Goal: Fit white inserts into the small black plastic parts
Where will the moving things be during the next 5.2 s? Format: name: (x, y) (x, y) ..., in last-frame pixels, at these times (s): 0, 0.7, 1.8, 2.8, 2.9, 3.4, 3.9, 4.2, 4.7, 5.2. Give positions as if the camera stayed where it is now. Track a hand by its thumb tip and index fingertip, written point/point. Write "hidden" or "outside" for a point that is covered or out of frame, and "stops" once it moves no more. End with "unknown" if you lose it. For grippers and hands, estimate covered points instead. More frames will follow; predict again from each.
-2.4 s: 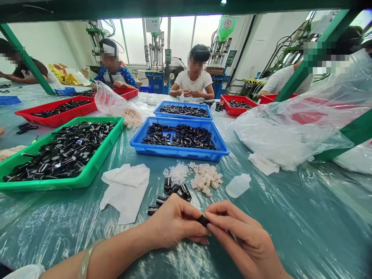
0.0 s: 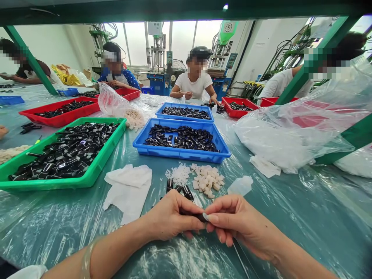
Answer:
small black plastic part: hidden hidden hidden (182, 215) (182, 215) (195, 214) (208, 219) (210, 224) (207, 229) (205, 226)
left hand: (209, 225)/(216, 223) (206, 221)/(213, 223) (204, 232)/(209, 230) unknown
right hand: (205, 217)/(204, 218) (201, 212)/(203, 214) (197, 221)/(201, 222) (196, 217)/(181, 213) (197, 217)/(182, 214) (203, 212)/(200, 213) (210, 208)/(213, 207) (211, 210)/(211, 214) (206, 216)/(206, 221) (218, 203)/(223, 216)

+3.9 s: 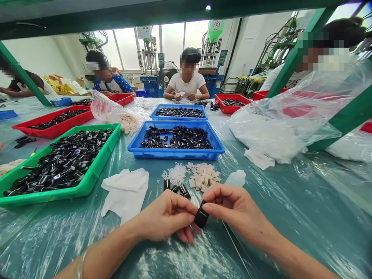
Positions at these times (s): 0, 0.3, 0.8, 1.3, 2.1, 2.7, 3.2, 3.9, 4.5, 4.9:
small black plastic part: (201, 215) (204, 220) (201, 226) (200, 223) (201, 220) (203, 228) (203, 230) (202, 227) (200, 221) (202, 219)
metal tweezers: (234, 244) (234, 244) (234, 244) (234, 244) (233, 199) (255, 189) (253, 197) (279, 234) (278, 202) (261, 184)
left hand: (200, 216)/(204, 224) (203, 226)/(209, 237) (199, 222)/(204, 237) (202, 218)/(206, 231) (204, 219)/(209, 227) (203, 224)/(213, 237) (204, 224)/(214, 240) (204, 221)/(213, 238) (202, 220)/(213, 233) (206, 218)/(216, 223)
right hand: (202, 205)/(206, 204) (203, 206)/(204, 210) (199, 213)/(200, 218) (212, 199)/(218, 211) (227, 189)/(224, 188) (238, 190)/(237, 189) (233, 201)/(229, 196) (237, 222)/(242, 220) (241, 202)/(248, 198) (232, 191)/(223, 189)

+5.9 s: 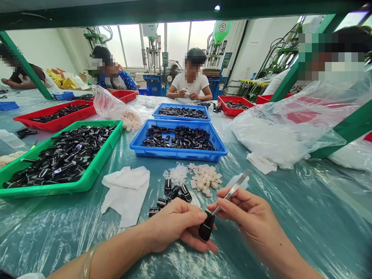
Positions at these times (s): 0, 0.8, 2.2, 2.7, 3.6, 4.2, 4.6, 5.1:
small black plastic part: (206, 226) (206, 226) (208, 230) (208, 227) (212, 239) (208, 226) stops
metal tweezers: (231, 192) (228, 193) (240, 190) (224, 236) stops
white oval insert: hidden hidden hidden (210, 216) (213, 221) (213, 224) (212, 221) (209, 223)
left hand: (212, 211)/(218, 230) (215, 216)/(218, 231) (218, 230)/(224, 240) (217, 240)/(229, 243) (219, 241)/(238, 236) (219, 235)/(235, 234) (219, 235)/(238, 232) (223, 239)/(225, 243)
right hand: (217, 197)/(215, 195) (215, 198)/(213, 197) (229, 197)/(229, 200) (228, 224)/(205, 206) (226, 226)/(210, 219) (223, 225)/(218, 227) (220, 226)/(213, 221) (217, 228)/(213, 232)

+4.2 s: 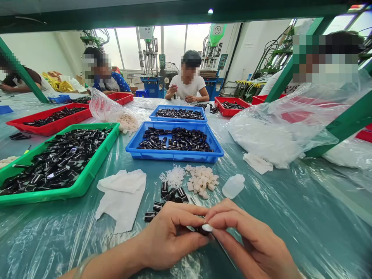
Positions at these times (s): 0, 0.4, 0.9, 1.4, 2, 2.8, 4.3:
small black plastic part: (203, 230) (203, 229) (202, 229) (197, 214) (203, 231) (207, 238) (207, 240)
small translucent squeeze bottle: (233, 186) (233, 186) (233, 186) (233, 186) (226, 204) (225, 212) (228, 214)
left hand: (214, 239)/(230, 238) (213, 239)/(232, 236) (217, 243)/(221, 246) (203, 226)/(210, 221) (212, 245)/(219, 233) (214, 253)/(221, 246) (211, 254)/(222, 248)
right hand: (218, 228)/(212, 231) (215, 230)/(207, 224) (212, 232)/(208, 236) (230, 188)/(236, 167) (235, 199)/(216, 186) (239, 203)/(213, 199) (238, 202)/(217, 202)

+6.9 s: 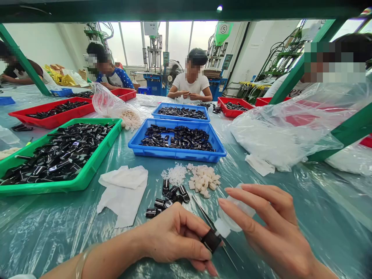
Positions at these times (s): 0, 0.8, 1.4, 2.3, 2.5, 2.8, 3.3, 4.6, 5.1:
small black plastic part: (212, 241) (212, 241) (208, 238) (204, 238) (205, 241) (203, 215) (200, 210) (204, 220) (202, 220)
small translucent squeeze bottle: (234, 212) (235, 214) (236, 186) stops
left hand: (217, 256)/(225, 251) (217, 257)/(226, 252) (214, 258)/(224, 242) (214, 250)/(223, 238) (216, 251)/(223, 241) (215, 234)/(215, 229) (213, 225)/(212, 218) (212, 235)/(217, 236) (208, 236)/(209, 239)
right hand: (241, 208)/(222, 205) (241, 208)/(221, 205) (227, 191)/(228, 182) (220, 198)/(213, 198) (211, 199)/(207, 203) (212, 196)/(209, 202) (217, 199)/(212, 202) (214, 220)/(202, 212) (207, 220)/(199, 219)

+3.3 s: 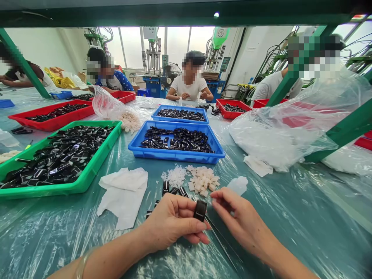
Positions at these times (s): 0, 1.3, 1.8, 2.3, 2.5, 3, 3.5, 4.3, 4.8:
small black plastic part: (200, 211) (203, 221) (201, 221) (199, 217) (193, 201) (187, 193) (190, 198) (197, 218) (199, 219)
left hand: (212, 226)/(212, 218) (211, 236)/(217, 236) (207, 237)/(209, 240) (208, 232)/(207, 232) (204, 215)/(204, 210) (198, 206)/(198, 199) (200, 210)/(201, 207) (206, 236)/(209, 228) (207, 231)/(207, 224)
right hand: (216, 200)/(211, 203) (213, 221)/(201, 213) (206, 221)/(199, 220) (209, 217)/(199, 208) (210, 195)/(202, 189) (184, 180)/(186, 174) (186, 180)/(188, 174) (187, 176)/(188, 170) (194, 181)/(194, 186)

